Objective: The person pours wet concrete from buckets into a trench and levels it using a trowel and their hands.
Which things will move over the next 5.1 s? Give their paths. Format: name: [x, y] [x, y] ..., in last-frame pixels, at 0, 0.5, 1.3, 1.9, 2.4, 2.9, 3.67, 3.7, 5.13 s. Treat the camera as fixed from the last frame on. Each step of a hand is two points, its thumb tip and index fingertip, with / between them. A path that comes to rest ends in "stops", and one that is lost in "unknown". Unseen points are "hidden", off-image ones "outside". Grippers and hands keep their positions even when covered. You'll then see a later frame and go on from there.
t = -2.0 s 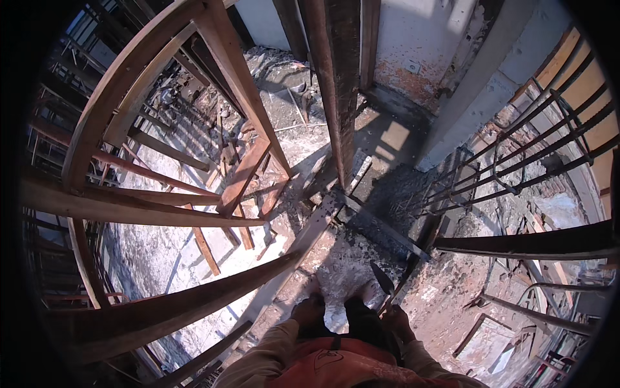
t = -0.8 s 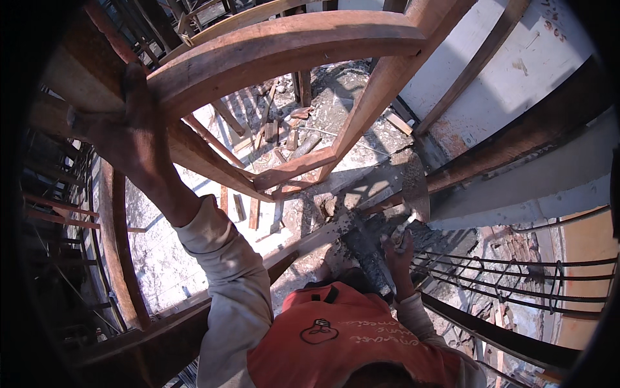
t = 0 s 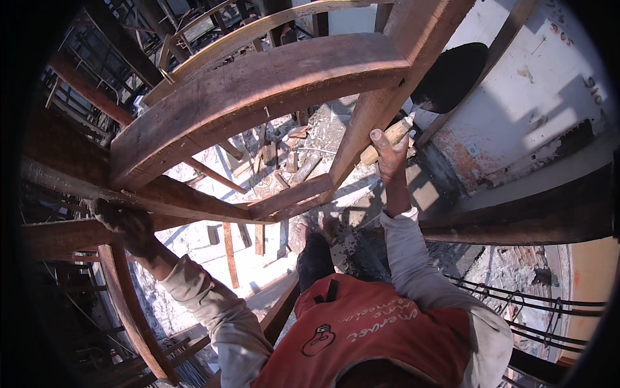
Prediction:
steel trowel with wooden handle: [439, 92] [439, 64] outside outside outside [147, 203] [178, 149] [176, 135] [390, 189]
wooden ladder-like frame: [271, 136] [250, 112] [259, 12] outside outside [274, 28] stops
left hand: [103, 187]/[98, 177] [134, 176]/[130, 174] [156, 19]/[146, 16] [232, 0]/[207, 1] [245, 100]/[242, 102] [172, 268]/[168, 276] [80, 140]/[65, 158] [81, 125]/[66, 142] unknown
right hand: [375, 132]/[385, 116] [374, 100]/[389, 89] [335, 3]/[347, 4] [340, 7]/[363, 12] [300, 21]/[305, 14] [190, 212]/[182, 211] [191, 175]/[189, 169] [190, 164]/[187, 158] [374, 215]/[375, 211]

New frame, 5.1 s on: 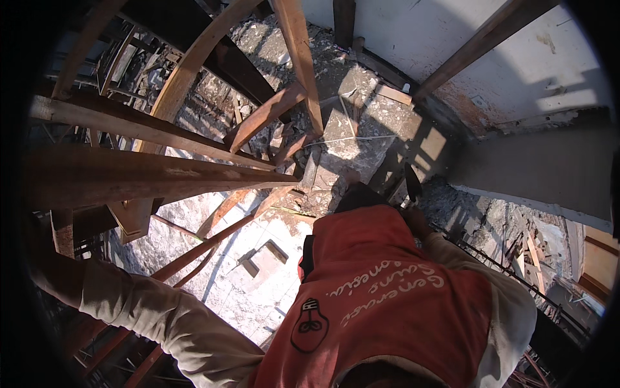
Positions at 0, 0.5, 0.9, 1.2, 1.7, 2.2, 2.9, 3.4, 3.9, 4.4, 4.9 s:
steel trowel with wooden handle: [412, 185] [402, 191] [410, 224] [406, 196] [435, 202] [411, 186] [414, 119] [366, 94] [383, 108] [394, 119] [380, 167]
short pale wooden block: [393, 94] [393, 94] [393, 94] [393, 94] [393, 94] [393, 94] [393, 94] [393, 61] [404, 80] stops
right hand: [404, 219]/[402, 212] [400, 210]/[400, 209] [400, 236]/[404, 235] [406, 212]/[410, 211] [422, 205]/[424, 210] [402, 183]/[403, 188] [403, 121]/[406, 126] [378, 108]/[383, 111] [381, 115]/[383, 115] [391, 127]/[392, 124] [373, 161]/[374, 167]

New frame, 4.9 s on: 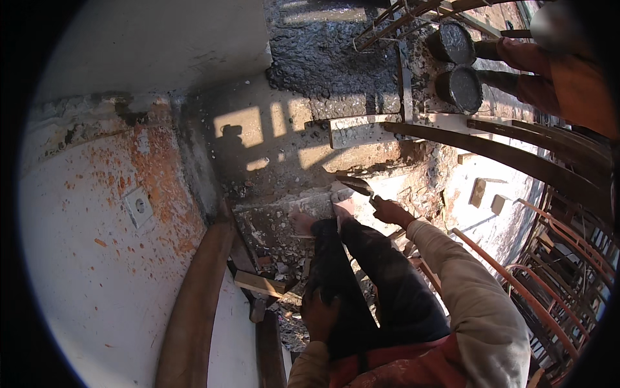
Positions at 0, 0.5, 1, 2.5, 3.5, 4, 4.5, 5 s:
steel trowel with wooden handle: [359, 188] [385, 245] [394, 221] stops
cement-stained orange bucket: [459, 88] [459, 88] [459, 88] [483, 191] [280, 150] [281, 156] [313, 150] [337, 173]
left hand: [337, 297]/[318, 287] [288, 342]/[280, 329] [288, 337]/[281, 326] [347, 278]/[344, 269] [243, 168]/[229, 158] [258, 159]/[241, 150] [318, 138]/[299, 125] [308, 155]/[307, 150]
right hand: [374, 216]/[373, 203] [388, 256]/[389, 249] [409, 239]/[406, 236] [509, 207]/[504, 202] [320, 153]/[318, 154] [331, 169]/[328, 163] [356, 166]/[349, 168] [394, 194]/[386, 192]

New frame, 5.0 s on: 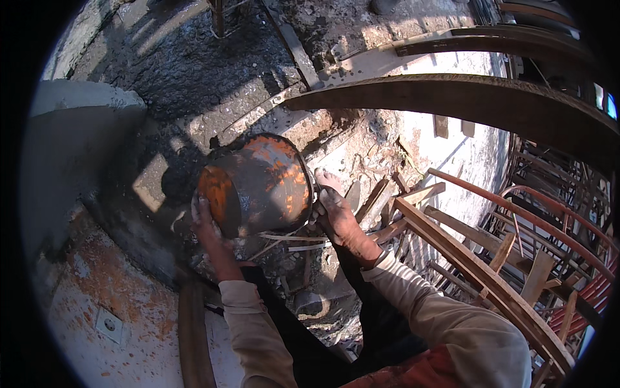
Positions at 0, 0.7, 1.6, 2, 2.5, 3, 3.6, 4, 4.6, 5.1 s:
cement-stained orange bucket: [257, 186] [410, 111] [412, 136] [412, 136] hidden hidden hidden hidden hidden hidden
cement-caked dark orange bucket: outside outside [448, 112] [335, 255] [235, 244] [210, 213] [226, 184] [287, 192] [422, 93] [400, 104]
left hand: [203, 199]/[204, 190] [272, 283]/[271, 272] [280, 263]/[277, 256] [262, 271]/[272, 261] [193, 285]/[188, 269] [176, 260]/[160, 247] [208, 214]/[177, 201] [233, 200]/[224, 184] [285, 285]/[275, 270] [244, 289]/[236, 279]
right hand: [324, 189]/[315, 188] [411, 121]/[413, 109] [521, 119]/[514, 130] [395, 252]/[400, 274] [274, 250]/[281, 234] [259, 183]/[254, 179] [284, 172]/[277, 170] [355, 190]/[347, 190] [435, 116]/[438, 107] [373, 278]/[375, 272]

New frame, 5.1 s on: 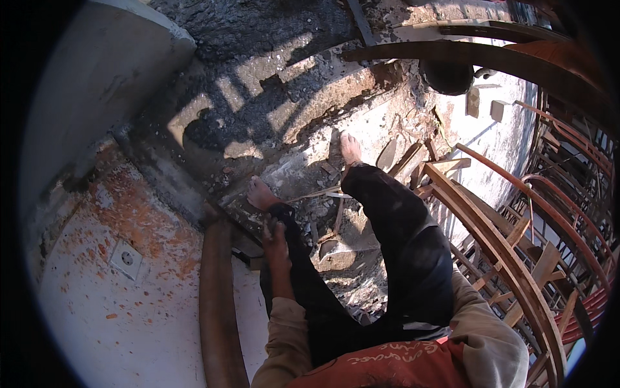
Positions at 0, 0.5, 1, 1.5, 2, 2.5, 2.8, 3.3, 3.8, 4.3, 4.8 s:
steel trowel with wooden handle: [386, 157] [386, 157] [386, 157] [386, 157] [384, 154] [389, 137] [384, 93] [334, 102] [292, 82] [349, 79] [276, 116]
left hand: [281, 225]/[272, 216] [265, 239]/[257, 223] [243, 181]/[222, 162] [195, 164]/[180, 122] [143, 157]/[138, 135] [154, 249]/[129, 225] [182, 310]/[153, 297] [201, 274]/[176, 253] [206, 264]/[187, 245] [216, 257]/[199, 240] [210, 251]/[194, 236]
right hand: [401, 233]/[402, 230] [332, 174]/[339, 164] [316, 175]/[316, 161] [328, 165]/[327, 151] [373, 165]/[381, 165] [379, 146]/[377, 149] [370, 113]/[376, 109] [334, 124]/[340, 117] [286, 101]/[294, 94] [333, 95]/[341, 89] [291, 132]/[295, 124]

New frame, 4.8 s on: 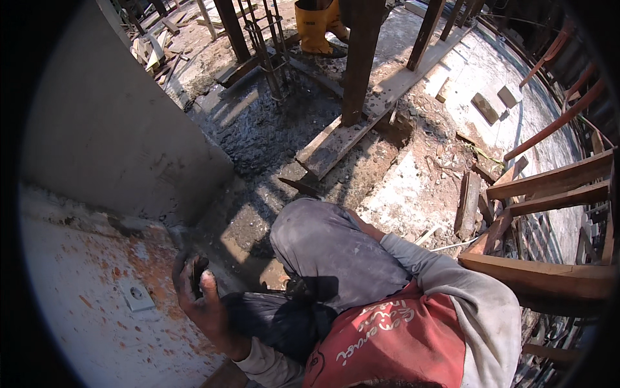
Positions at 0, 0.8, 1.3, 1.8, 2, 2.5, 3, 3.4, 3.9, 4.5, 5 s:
steel trowel with wooden handle: [302, 186] [292, 163] [300, 176] [398, 216] stops
cement-coated bucket with wire handle: hidden [443, 69] [443, 69] [421, 166] [421, 165] [429, 175] [409, 174] [316, 210] [284, 200] [298, 183] [306, 175]
left hand: [205, 273]/[195, 259] [171, 241]/[194, 203] [219, 187]/[252, 163] [259, 188]/[271, 184] [310, 183]/[320, 183] [392, 194]/[401, 203] [371, 191]/[390, 194] [293, 231]/[305, 219] [250, 227]/[253, 220] [268, 186]/[254, 177] [267, 186]/[256, 177]
right hand: [331, 212]/[334, 204] [330, 199]/[323, 187] [334, 201]/[337, 191] [439, 200]/[451, 196] [456, 142]/[470, 133] [463, 146]/[464, 135] [420, 155]/[421, 153] [368, 152]/[359, 141] [321, 193]/[317, 186] [342, 190]/[338, 185] [344, 182]/[340, 174]

